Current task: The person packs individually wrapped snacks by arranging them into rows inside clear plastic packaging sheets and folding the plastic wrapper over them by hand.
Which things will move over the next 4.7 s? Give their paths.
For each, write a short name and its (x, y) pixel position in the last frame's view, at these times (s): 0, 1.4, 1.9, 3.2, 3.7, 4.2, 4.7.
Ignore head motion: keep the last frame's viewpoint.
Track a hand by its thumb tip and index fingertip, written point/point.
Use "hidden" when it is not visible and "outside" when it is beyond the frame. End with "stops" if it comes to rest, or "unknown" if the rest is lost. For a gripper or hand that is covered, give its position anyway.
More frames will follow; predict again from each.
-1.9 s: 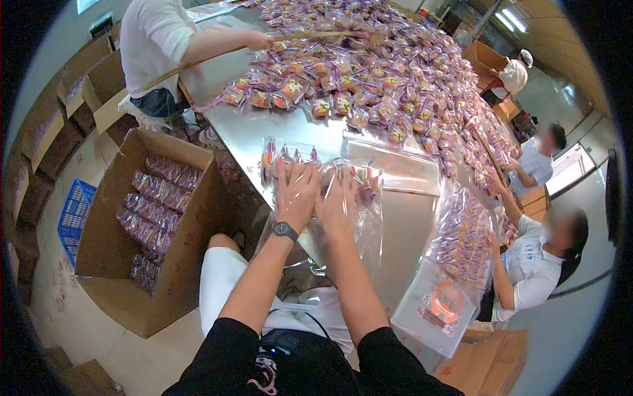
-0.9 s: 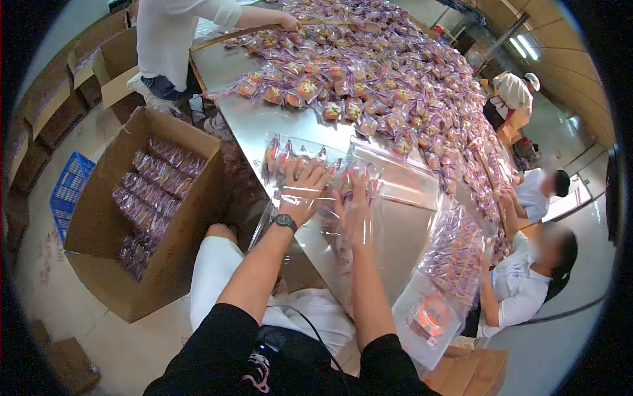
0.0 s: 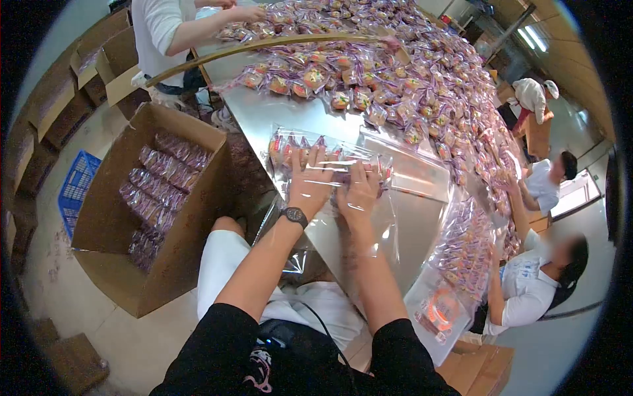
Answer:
left hand: (329, 173)/(331, 154) (308, 180)/(305, 151) (299, 171)/(305, 151) (310, 173)/(312, 152) (316, 169)/(328, 152) (323, 183)/(327, 155) (334, 199)/(341, 185)
right hand: (343, 181)/(352, 159) (330, 177)/(349, 161) (333, 177)/(350, 160) (336, 178)/(354, 162) (333, 178)/(349, 164) (338, 171)/(352, 156) (336, 322)/(334, 319)

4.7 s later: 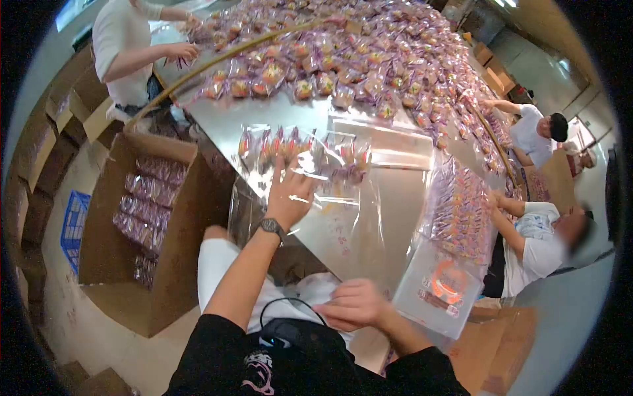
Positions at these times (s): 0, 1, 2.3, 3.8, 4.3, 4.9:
clear plastic packaging bag: (302, 198) (309, 200) (320, 205) (321, 199) (322, 198) (326, 197)
purple-wrapped snack cake: hidden hidden (358, 279) (339, 225) (326, 197) (339, 202)
left hand: (309, 189)/(314, 173) (302, 193)/(305, 183) (325, 244)/(319, 218) (223, 233)/(210, 226) stops
right hand: (325, 313)/(322, 310) (339, 101)/(360, 75) (343, 294)/(369, 255) (330, 237)/(347, 213) (311, 197)/(335, 167) (334, 214)/(350, 193)

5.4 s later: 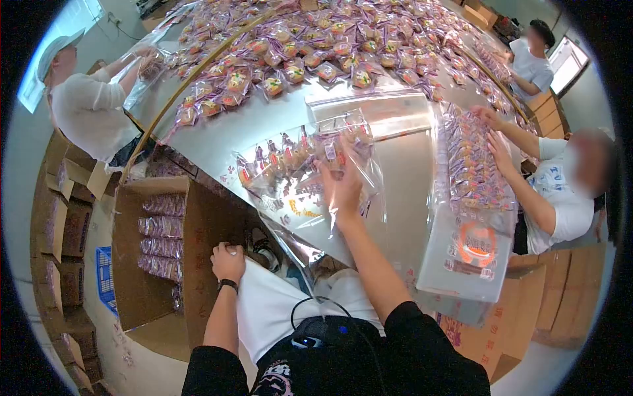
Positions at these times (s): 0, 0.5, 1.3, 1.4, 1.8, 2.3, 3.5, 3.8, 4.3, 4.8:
row of purple-wrapped snacks: (303, 152) (297, 150) (299, 147) (300, 146) (299, 140) (298, 138) (303, 145) stops
left hand: (238, 247)/(226, 245) (237, 247)/(226, 246) (236, 250)/(226, 247) (237, 251)/(226, 246) (239, 260)/(224, 249) (375, 309)/(373, 284) (296, 161)/(291, 142) (310, 158)/(307, 132) (323, 159)/(314, 134) (324, 145)/(329, 126)
right hand: (318, 164)/(339, 142) (314, 164)/(319, 139) (316, 155)/(310, 129) (319, 154)/(314, 130) (309, 152)/(307, 130) (309, 151)/(302, 122) (316, 155)/(305, 137) (325, 163)/(332, 132) (335, 148)/(343, 122) (349, 162)/(345, 135)

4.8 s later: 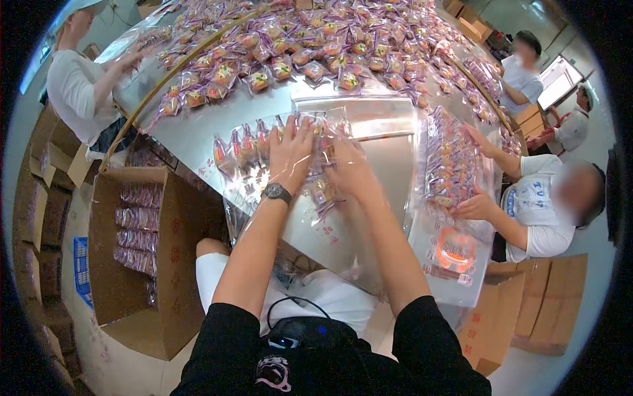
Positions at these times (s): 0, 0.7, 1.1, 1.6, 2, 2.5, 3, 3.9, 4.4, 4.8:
clear plastic packaging bag: (299, 188) (297, 190) (298, 191) (297, 189) (295, 187) (297, 186) (295, 184) (297, 190) (292, 199) (294, 188)
purple-wrapped snack cake: (322, 192) (322, 192) (322, 192) (329, 207) (334, 208) (340, 202) (334, 199) (322, 220) (295, 215) (316, 219)
left hand: (305, 143)/(311, 124) (302, 147)/(303, 125) (302, 144)/(303, 124) (317, 177)/(319, 150) (328, 146)/(328, 135) (339, 148)/(341, 128) (343, 141)/(347, 122) (345, 292)/(347, 285) (221, 277)/(196, 262) (224, 264)/(195, 245)
right hand: (330, 161)/(328, 134) (324, 147)/(323, 129) (320, 149)/(320, 126) (324, 203)/(335, 179) (321, 210)/(332, 191) (321, 211)/(332, 191) (319, 211)/(332, 189) (316, 218)/(331, 193) (318, 198)/(314, 184) (324, 213)/(325, 191)

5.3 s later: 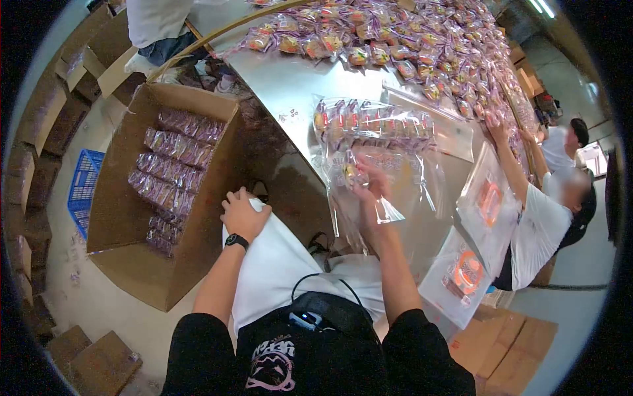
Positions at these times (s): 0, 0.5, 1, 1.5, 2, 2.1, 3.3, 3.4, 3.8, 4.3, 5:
purple-wrapped snack cake: (354, 173) (333, 162) (337, 170) (329, 162) stops
handful of purple-wrapped snacks: hidden hidden hidden hidden hidden hidden (426, 73) (427, 74) (464, 89) (477, 95) (423, 74)
left hand: (264, 208)/(242, 190) (257, 199)/(240, 191) (259, 200)/(241, 191) (259, 201)/(240, 192) (258, 200)/(239, 190) (258, 201)/(239, 190) (283, 188)/(269, 184) (283, 187)/(266, 184) (279, 190)/(263, 185) (275, 200)/(257, 191) (281, 187)/(268, 186)
right hand: (352, 188)/(359, 164) (328, 180)/(342, 149) (337, 187)/(353, 162) (329, 182)/(349, 158) (354, 216)/(360, 201) (369, 236)/(373, 229) (417, 75)/(433, 70) (418, 76)/(434, 71) (479, 78)/(469, 76) (465, 98)/(479, 91) (419, 84)/(423, 64)

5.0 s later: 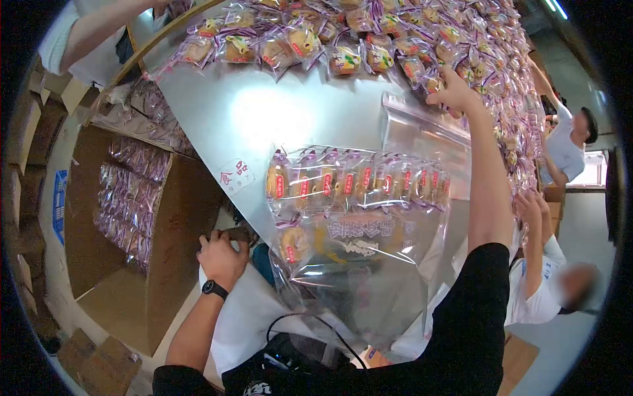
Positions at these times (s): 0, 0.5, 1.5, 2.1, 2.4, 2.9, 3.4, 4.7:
clear plastic packaging bag: (354, 238) (354, 238) (354, 238) (354, 238) (358, 245) (359, 245) (361, 221) (372, 232)
handful of purple-wrapped snacks: (438, 84) (470, 87) (476, 110) (394, 366) (372, 366) (368, 323) (383, 285) (358, 298)
left hand: (242, 243)/(229, 239) (232, 246)/(222, 246) (234, 248)/(224, 246) (243, 286)/(233, 271) (309, 339)/(307, 333) (290, 339)/(291, 330) (275, 357)/(274, 351) (232, 301)/(224, 296)
right hand: (432, 99)/(439, 69) (470, 83)/(460, 80) (486, 108)/(464, 99) (415, 374)/(387, 346) (371, 391)/(361, 349) (352, 347)/(371, 307) (389, 291)/(409, 261) (321, 295)/(331, 272)

